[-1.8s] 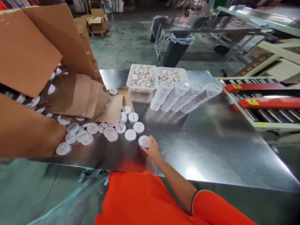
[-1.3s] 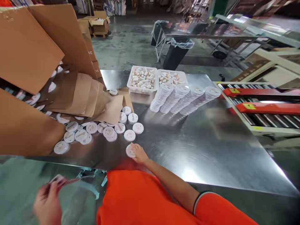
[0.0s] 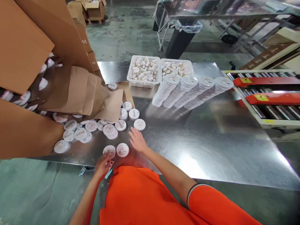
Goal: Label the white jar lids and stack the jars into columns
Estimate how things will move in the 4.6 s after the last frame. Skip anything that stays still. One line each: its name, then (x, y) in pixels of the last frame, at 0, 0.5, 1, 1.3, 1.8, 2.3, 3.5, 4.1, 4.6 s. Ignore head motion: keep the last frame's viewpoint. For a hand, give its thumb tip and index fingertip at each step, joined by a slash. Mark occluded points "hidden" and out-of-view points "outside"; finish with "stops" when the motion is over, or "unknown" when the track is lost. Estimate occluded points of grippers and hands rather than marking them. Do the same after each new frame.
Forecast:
white round jar: (140, 124) (139, 148) (134, 148) stops
white round jar: (109, 130) (109, 130) (109, 130) (109, 130) (109, 130) (109, 130) (146, 141) (145, 145) (145, 145)
strip of sticker labels: (110, 164) (119, 162) (117, 164) (118, 164) (117, 164) hidden (96, 170) (93, 175) (95, 181)
left hand: (109, 161)/(113, 156) (118, 159)/(120, 162) stops
right hand: (131, 140)/(128, 132) (141, 158)/(138, 148) (137, 155)/(135, 143) (136, 154)/(138, 143) (137, 155)/(132, 147) (112, 138)/(112, 127) (147, 146)/(144, 134) (121, 140)/(120, 131) (117, 139)/(115, 127)

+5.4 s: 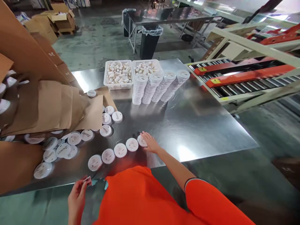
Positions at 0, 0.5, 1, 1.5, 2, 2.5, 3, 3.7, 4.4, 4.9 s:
strip of sticker labels: (88, 181) (80, 179) (90, 178) (90, 180) (94, 175) (93, 176) (95, 175) (99, 172) (93, 180) (99, 178)
left hand: (86, 181)/(86, 182) (79, 182)/(83, 178) (89, 179)/(94, 178) (86, 179)/(88, 184) (90, 175)/(91, 178) (89, 175)/(90, 179) (91, 175)/(93, 178) (98, 174)/(99, 172) (91, 178)/(93, 180) (96, 177)/(98, 179)
right hand: (146, 148)/(140, 134) (83, 183)/(82, 173) (90, 179)/(94, 175) (127, 141)/(126, 142) (148, 140)/(149, 143) (148, 141)/(148, 144) (149, 140)/(151, 138) (99, 173)/(100, 169) (137, 144)/(137, 148) (136, 146)/(136, 150)

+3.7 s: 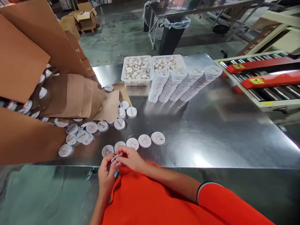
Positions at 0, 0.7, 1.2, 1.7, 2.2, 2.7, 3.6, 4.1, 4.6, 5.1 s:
strip of sticker labels: (115, 159) (108, 165) (113, 165) (114, 165) (113, 165) (116, 161) (111, 165) (110, 168) (112, 166) (113, 167)
left hand: (115, 160)/(115, 159) (107, 163)/(108, 166) (111, 163)/(112, 166) (112, 163)/(113, 166) (111, 163)/(112, 166) (113, 157)/(115, 160) (109, 162)/(111, 171) (109, 165)/(111, 171) stops
right hand: (116, 160)/(116, 156) (150, 141)/(151, 145) (149, 143)/(148, 147) (148, 143)/(149, 146) (150, 142)/(151, 140) (122, 155)/(121, 149) (128, 146)/(130, 134) (137, 140)/(137, 136) (137, 142)/(137, 145) (136, 143)/(138, 145)

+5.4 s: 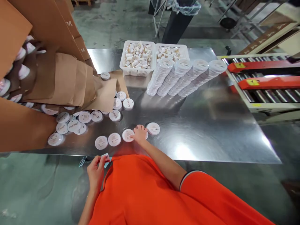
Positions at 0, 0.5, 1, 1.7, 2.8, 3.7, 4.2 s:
white round jar: (114, 139) (114, 139) (114, 139) (114, 139) (114, 139) (125, 134) (128, 134)
strip of sticker labels: (105, 158) (104, 154) (105, 153) (100, 161) (101, 159) (100, 159) (102, 154)
left hand: (104, 155)/(104, 164) (103, 153)/(105, 159) (104, 153)/(106, 156) (96, 159)/(99, 164) (98, 158)/(100, 163) (97, 158)/(101, 162) (100, 155)/(100, 156)
right hand: (131, 133)/(134, 132) (107, 152)/(105, 147) (106, 154)/(107, 154) (118, 139)/(118, 141) (116, 141)/(120, 138) (121, 147)/(117, 137) (99, 156)/(101, 153)

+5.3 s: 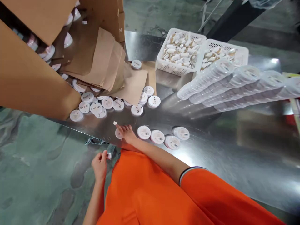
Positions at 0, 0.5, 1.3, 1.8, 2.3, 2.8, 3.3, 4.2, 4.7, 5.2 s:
white round jar: (120, 133) (132, 131) (132, 131) (132, 131) (132, 131) (134, 133) (147, 130) (162, 136) stops
white round jar: (157, 137) (157, 137) (157, 137) (157, 137) (157, 137) (157, 137) (157, 137) (171, 141) (176, 141) (180, 129)
white round jar: (172, 142) (172, 142) (172, 142) (172, 142) (172, 142) (172, 142) (172, 142) (172, 142) (180, 146) (183, 134)
strip of sticker labels: (108, 156) (112, 153) (115, 154) (116, 153) (116, 154) (117, 154) (118, 155) (122, 152) (121, 151) hidden
left hand: (106, 150)/(108, 158) (109, 147)/(111, 155) (114, 149)/(114, 157) (115, 148)/(115, 156) (115, 148)/(115, 156) (117, 149)/(116, 157) (119, 149)/(117, 157) (124, 147)/(119, 153) (123, 146)/(119, 151) unknown
right hand: (122, 139)/(117, 125) (132, 131)/(132, 124) (136, 131)/(134, 132) (136, 130)/(134, 132) (136, 129)/(137, 128) (135, 142)/(131, 128) (145, 138)/(146, 124) (175, 146)/(177, 138) (178, 145)/(186, 141) (179, 135)/(186, 132)

